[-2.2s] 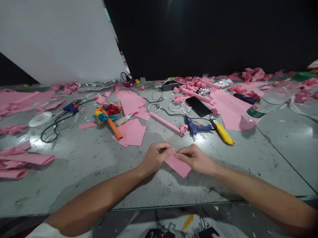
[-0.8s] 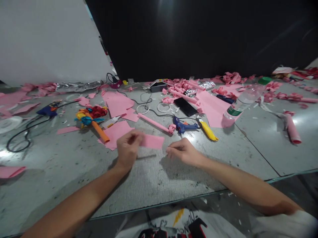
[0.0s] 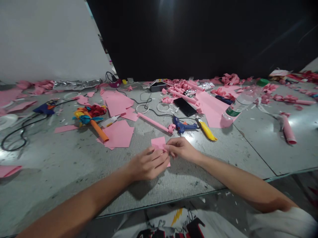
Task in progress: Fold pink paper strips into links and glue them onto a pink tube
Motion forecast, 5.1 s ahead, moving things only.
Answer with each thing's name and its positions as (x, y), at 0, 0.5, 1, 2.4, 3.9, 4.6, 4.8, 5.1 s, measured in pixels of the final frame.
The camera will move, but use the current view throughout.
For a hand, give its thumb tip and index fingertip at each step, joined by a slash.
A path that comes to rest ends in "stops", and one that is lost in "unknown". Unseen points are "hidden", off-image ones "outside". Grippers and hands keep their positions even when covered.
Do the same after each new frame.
small pink paper strip: (160, 151) (164, 145) (163, 148) (162, 155) (163, 159) (161, 161) stops
left hand: (165, 163)/(173, 162) (153, 139)/(154, 139) (160, 145)/(158, 149) (163, 149)/(162, 148) (162, 148)/(163, 152) (162, 149)/(163, 152) (162, 149)/(162, 154) (163, 149)/(161, 155)
right hand: (163, 147)/(166, 152) (168, 141)/(169, 144) (166, 143)/(167, 144) (159, 156)/(159, 152) (160, 158)/(160, 158) (162, 151)/(162, 154) (163, 150)/(165, 153) (164, 148)/(166, 154)

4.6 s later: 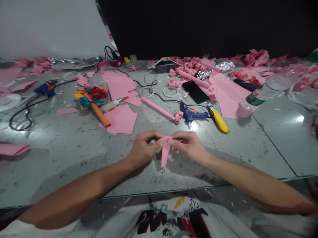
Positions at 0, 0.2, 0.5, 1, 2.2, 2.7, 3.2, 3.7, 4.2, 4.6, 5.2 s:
small pink paper strip: (165, 151) (166, 153) (166, 154) (168, 155) (168, 151) (170, 144) (171, 142) (172, 141) (173, 135) stops
left hand: (167, 139)/(168, 142) (167, 139)/(166, 144) (168, 139)/(165, 145) (169, 139)/(165, 146) (168, 136)/(164, 143) (168, 142)/(166, 147) (171, 146)/(166, 149) (169, 144)/(166, 150) (169, 144)/(170, 147) (167, 141)/(169, 145) (165, 140)/(165, 147)
right hand: (167, 142)/(167, 144) (167, 141)/(169, 144) (169, 138)/(171, 145) (169, 137)/(176, 147) (167, 143)/(177, 153) (170, 137)/(178, 149) (171, 136)/(175, 148) (172, 134)/(173, 145) (173, 134)/(174, 144) (175, 134)/(174, 141) (175, 134)/(173, 137)

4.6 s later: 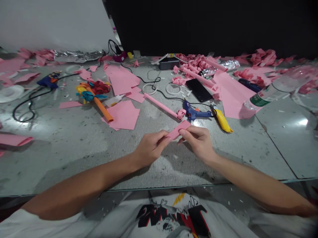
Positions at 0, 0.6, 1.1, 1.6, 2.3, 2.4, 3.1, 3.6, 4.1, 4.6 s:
left hand: (170, 138)/(171, 142) (168, 137)/(167, 144) (169, 137)/(169, 143) (168, 136)/(169, 142) (168, 137)/(168, 143) (168, 137)/(168, 144) (173, 140)/(166, 148) (171, 136)/(167, 145) (167, 133)/(162, 143) (165, 130)/(160, 142)
right hand: (178, 131)/(177, 138) (178, 131)/(176, 135) (175, 133)/(174, 137) (175, 134)/(174, 137) (172, 137)/(171, 139) (172, 137)/(171, 140) (170, 139)/(170, 140) (175, 132)/(176, 136) (178, 127)/(175, 134) (181, 123)/(176, 133)

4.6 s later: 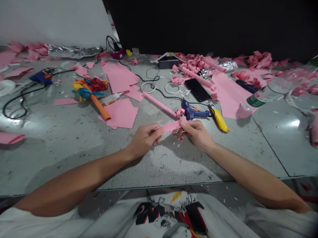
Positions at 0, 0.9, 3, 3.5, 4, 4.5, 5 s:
small pink paper strip: (172, 126) (170, 133) (169, 129) stops
right hand: (180, 122)/(175, 132) (173, 131)/(172, 135) unknown

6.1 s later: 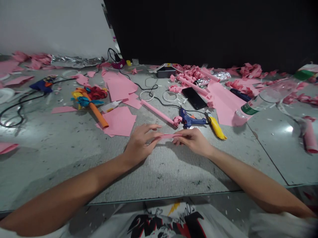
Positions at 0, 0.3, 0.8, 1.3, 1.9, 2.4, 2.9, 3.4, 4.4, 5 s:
left hand: (159, 137)/(163, 137) (158, 134)/(162, 133) (155, 133)/(158, 136) (153, 133)/(158, 137) (154, 134)/(158, 137) (161, 136)/(157, 139) (160, 133)/(151, 142) (172, 146)/(165, 138) (164, 137)/(164, 129) (165, 139)/(168, 138)
right hand: (174, 138)/(171, 140) (175, 136)/(172, 138) (176, 136)/(172, 139) (175, 139)/(171, 135) (175, 132)/(173, 140) (173, 139)/(171, 138) (173, 142)/(171, 135) (169, 142)/(173, 146) (171, 144)/(167, 139) (174, 139)/(172, 134)

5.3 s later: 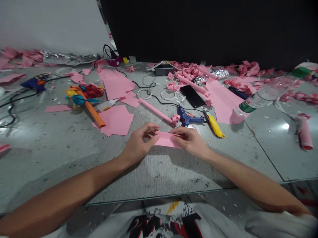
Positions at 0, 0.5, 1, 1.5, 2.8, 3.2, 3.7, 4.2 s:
small pink paper strip: (168, 139) (168, 143) (166, 139) (165, 139) (159, 172) stops
left hand: (160, 136)/(160, 130) (163, 147)/(160, 147) (161, 144)/(160, 146) (159, 141)/(159, 144) (144, 186)/(153, 182) (145, 180)/(150, 181) (147, 177)/(149, 175) (146, 191)/(156, 185)
right hand: (171, 137)/(168, 136) (173, 140)/(167, 139) (171, 146)/(170, 145) (170, 144)/(169, 144) (174, 180)/(163, 180) (170, 178)/(162, 178) (172, 175)/(163, 173) (171, 178)/(164, 176)

